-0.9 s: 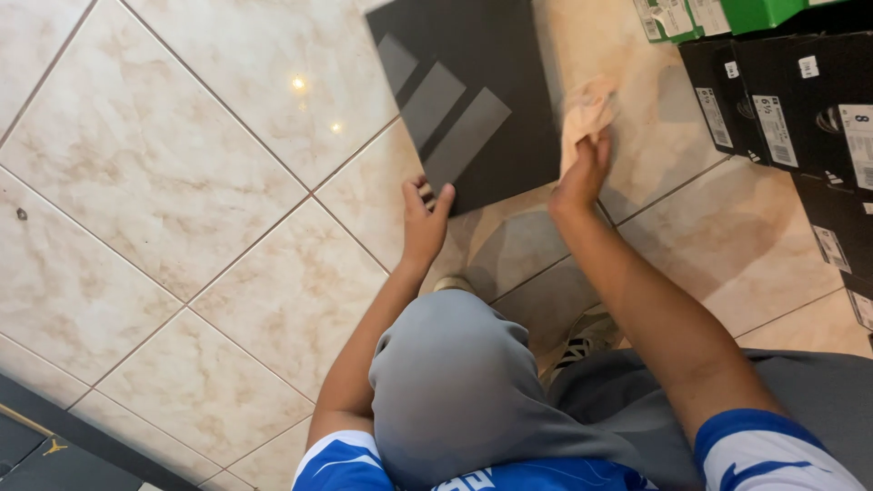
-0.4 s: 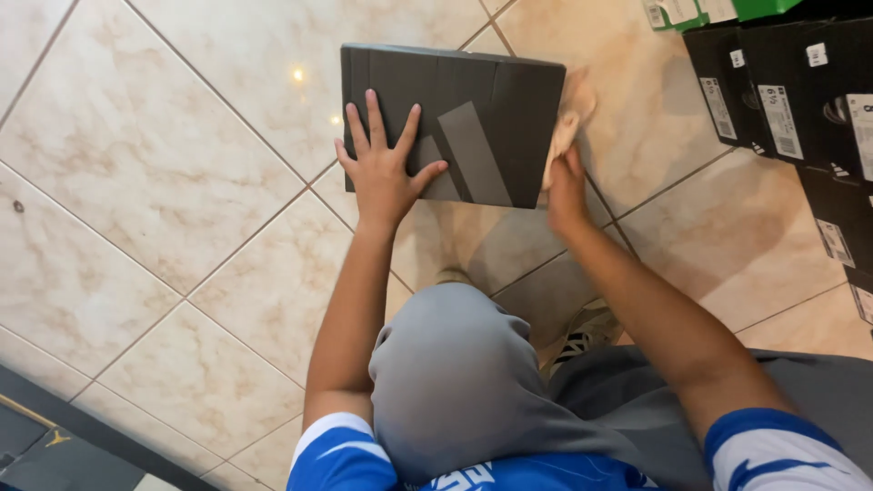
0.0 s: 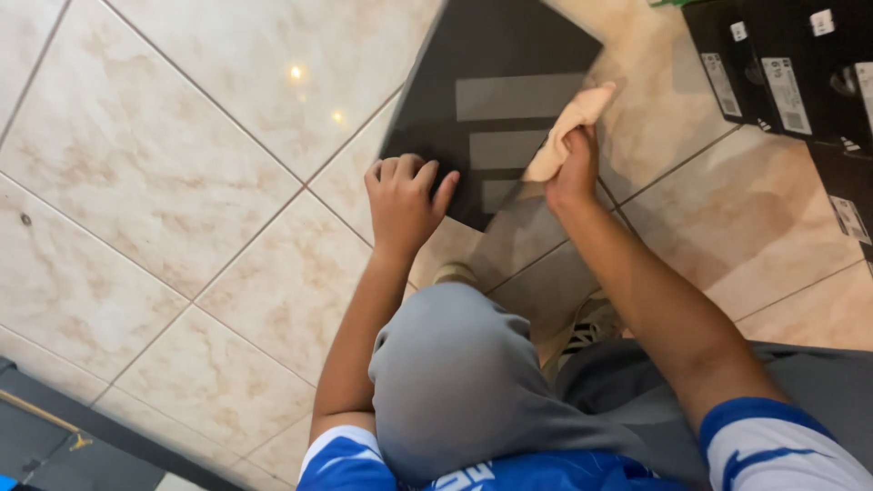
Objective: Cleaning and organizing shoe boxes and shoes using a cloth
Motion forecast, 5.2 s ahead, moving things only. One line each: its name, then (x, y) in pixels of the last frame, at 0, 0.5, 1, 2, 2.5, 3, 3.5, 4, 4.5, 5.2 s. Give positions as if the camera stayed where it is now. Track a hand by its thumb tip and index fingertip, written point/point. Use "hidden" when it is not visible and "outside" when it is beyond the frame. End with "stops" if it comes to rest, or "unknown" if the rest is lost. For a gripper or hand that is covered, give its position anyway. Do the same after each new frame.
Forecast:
black Adidas shoe box: (491, 106) (415, 129) (374, 129) (362, 124) (412, 110) (432, 90) (421, 96) (426, 78) hidden hidden
peach cleaning cloth: (567, 130) (371, 118) (369, 157) (347, 145) (453, 77) (592, 125) (503, 153) (559, 171) outside (655, 181)
left hand: (457, 174)/(434, 149) (298, 183)/(354, 136) (272, 163)/(310, 133) (254, 159)/(288, 132) (351, 114)/(330, 53) (435, 121)/(403, 76) (401, 115)/(340, 82) (400, 106)/(334, 69) unknown
right hand: (563, 140)/(573, 112) (401, 164)/(396, 118) (413, 189)/(378, 178) (395, 206)/(352, 173) (484, 109)/(460, 68) (611, 71)/(601, 66) (507, 131)/(502, 128) (542, 156)/(541, 139) outside (688, 141)/outside

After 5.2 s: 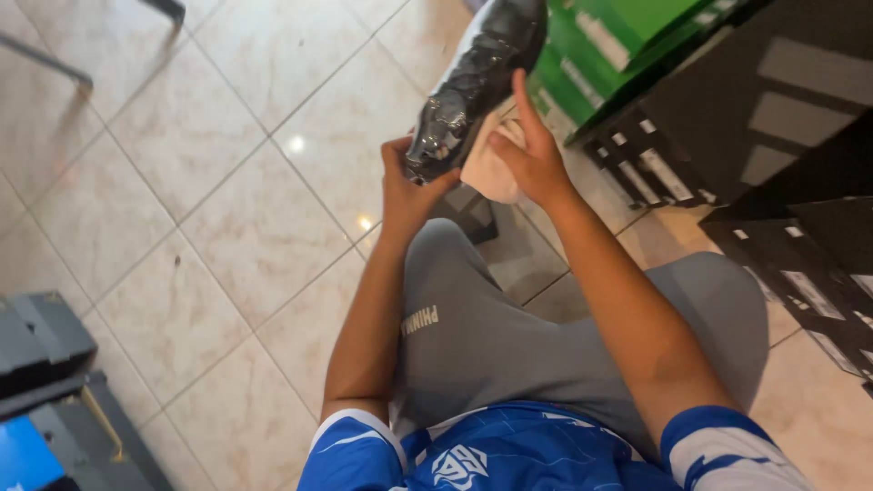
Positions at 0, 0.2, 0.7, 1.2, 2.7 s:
peach cleaning cloth: (492, 161) (468, 173) (688, 82) (755, 101) (698, 128)
black plastic-wrapped shoe: (475, 89) (447, 115) (610, 22) outside outside
black Adidas shoe box: (764, 109) (764, 109) (764, 109) (764, 109) (639, 164)
left hand: (460, 178)/(417, 145) (440, 191)/(399, 163) (629, 15)/outside (642, 105)/(598, 96) (516, 156)/(517, 150)
right hand: (501, 145)/(524, 74) (472, 155)/(488, 91) (719, 60)/(747, 27) (778, 105)/(824, 75) (742, 113)/(735, 102)

